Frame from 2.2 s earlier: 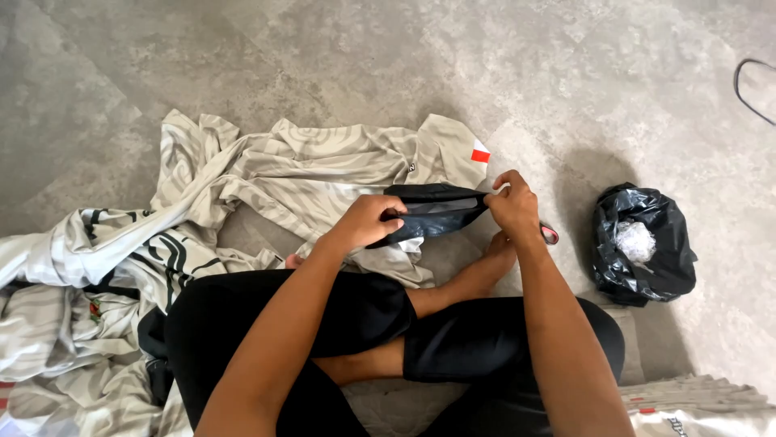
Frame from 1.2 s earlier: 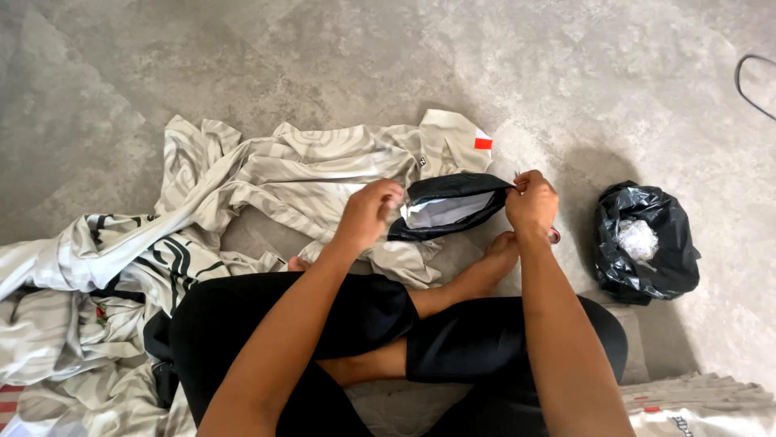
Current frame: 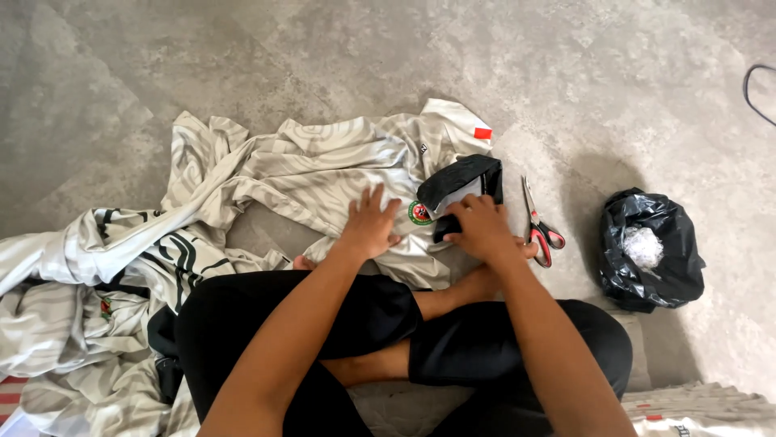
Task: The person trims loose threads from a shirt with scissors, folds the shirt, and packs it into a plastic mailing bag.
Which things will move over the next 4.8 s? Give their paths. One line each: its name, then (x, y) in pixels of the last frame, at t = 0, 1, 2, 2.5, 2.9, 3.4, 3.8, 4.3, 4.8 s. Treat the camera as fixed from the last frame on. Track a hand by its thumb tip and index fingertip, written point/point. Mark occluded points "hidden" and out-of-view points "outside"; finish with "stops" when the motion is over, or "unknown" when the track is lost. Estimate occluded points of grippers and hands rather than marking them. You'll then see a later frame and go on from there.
left hand: (399, 244)/(398, 204) (402, 232)/(401, 207) (366, 246)/(366, 183) (403, 229)/(404, 191) (442, 225)/(460, 192) (428, 230)/(453, 187) (428, 228)/(452, 195) (457, 204)/(452, 193) (449, 202)/(452, 192)
right hand: (448, 238)/(447, 215) (444, 206)/(466, 202) (474, 178)/(485, 185) (467, 207)/(472, 197) (462, 207)/(468, 202) (456, 203)/(476, 193) (461, 200)/(472, 196) (465, 196)/(470, 198) (468, 194)/(478, 196)

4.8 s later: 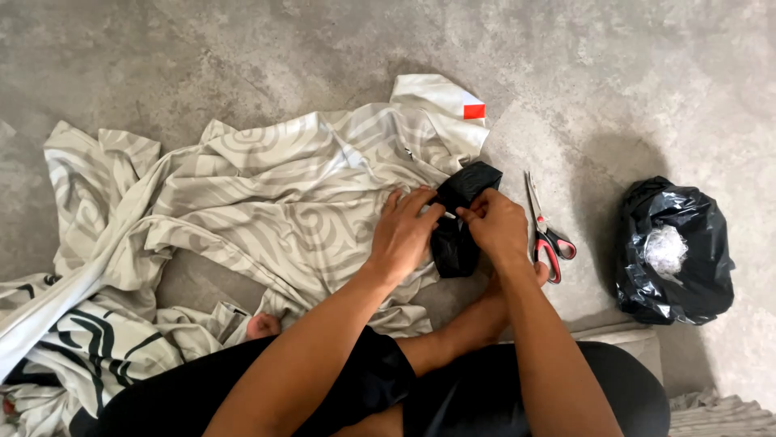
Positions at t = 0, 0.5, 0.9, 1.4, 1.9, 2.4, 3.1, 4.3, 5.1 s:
left hand: (438, 224)/(441, 212) (453, 235)/(457, 206) (435, 226)/(438, 187) (444, 223)/(427, 177) (443, 221)/(446, 211) (434, 211)/(427, 207) (423, 202)/(435, 186) (419, 213)/(418, 202) (439, 239)/(418, 192)
right hand: (461, 210)/(474, 210) (466, 228)/(466, 228) (469, 211)/(493, 192) (451, 225)/(471, 205) (459, 224)/(474, 208) (467, 224)/(482, 214) (455, 218)/(463, 222) (444, 237)/(458, 245) (455, 222)/(469, 223)

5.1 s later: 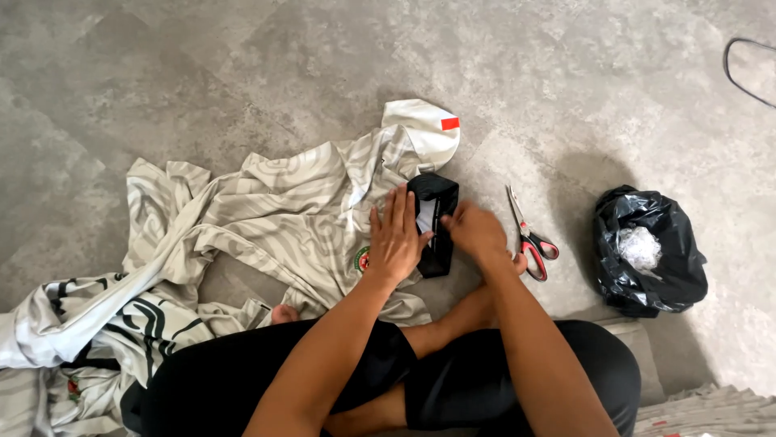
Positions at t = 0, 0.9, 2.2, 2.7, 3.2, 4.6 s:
left hand: (431, 235)/(412, 194) (436, 233)/(428, 199) (434, 230)/(420, 216) (427, 234)/(417, 209) (426, 235)/(419, 212) (416, 223)/(417, 214)
right hand: (444, 221)/(458, 224) (462, 186)/(464, 181) (466, 182)/(459, 180) (422, 195)/(435, 171) (421, 191)/(440, 167) (437, 243)/(461, 217)

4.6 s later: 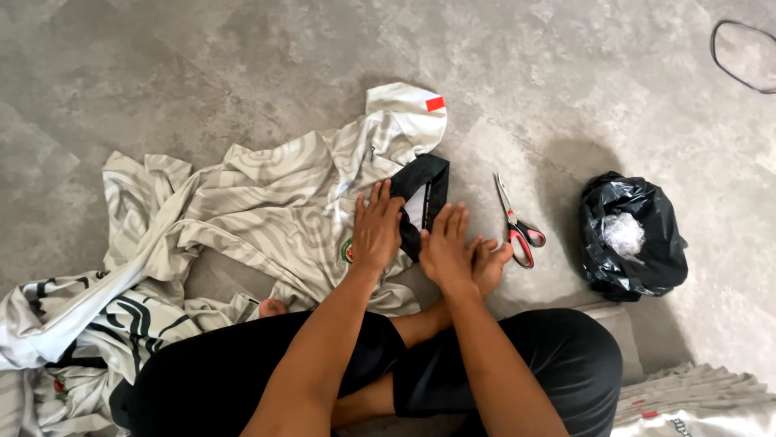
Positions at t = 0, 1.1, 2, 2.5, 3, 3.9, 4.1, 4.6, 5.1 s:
left hand: (401, 213)/(402, 204) (402, 211)/(404, 191) (401, 211)/(402, 194) (401, 210)/(401, 199) (386, 207)/(388, 187) (398, 207)/(393, 199) (395, 212)/(391, 198) (384, 217)/(390, 202) (309, 283)/(308, 251)
right hand: (423, 233)/(446, 206) (390, 275)/(413, 225) (398, 199)/(417, 172) (403, 186)/(425, 161) (396, 200)/(404, 174) (401, 202)/(407, 177) (400, 203)/(405, 177) (406, 198)/(412, 171) (351, 263)/(373, 214)

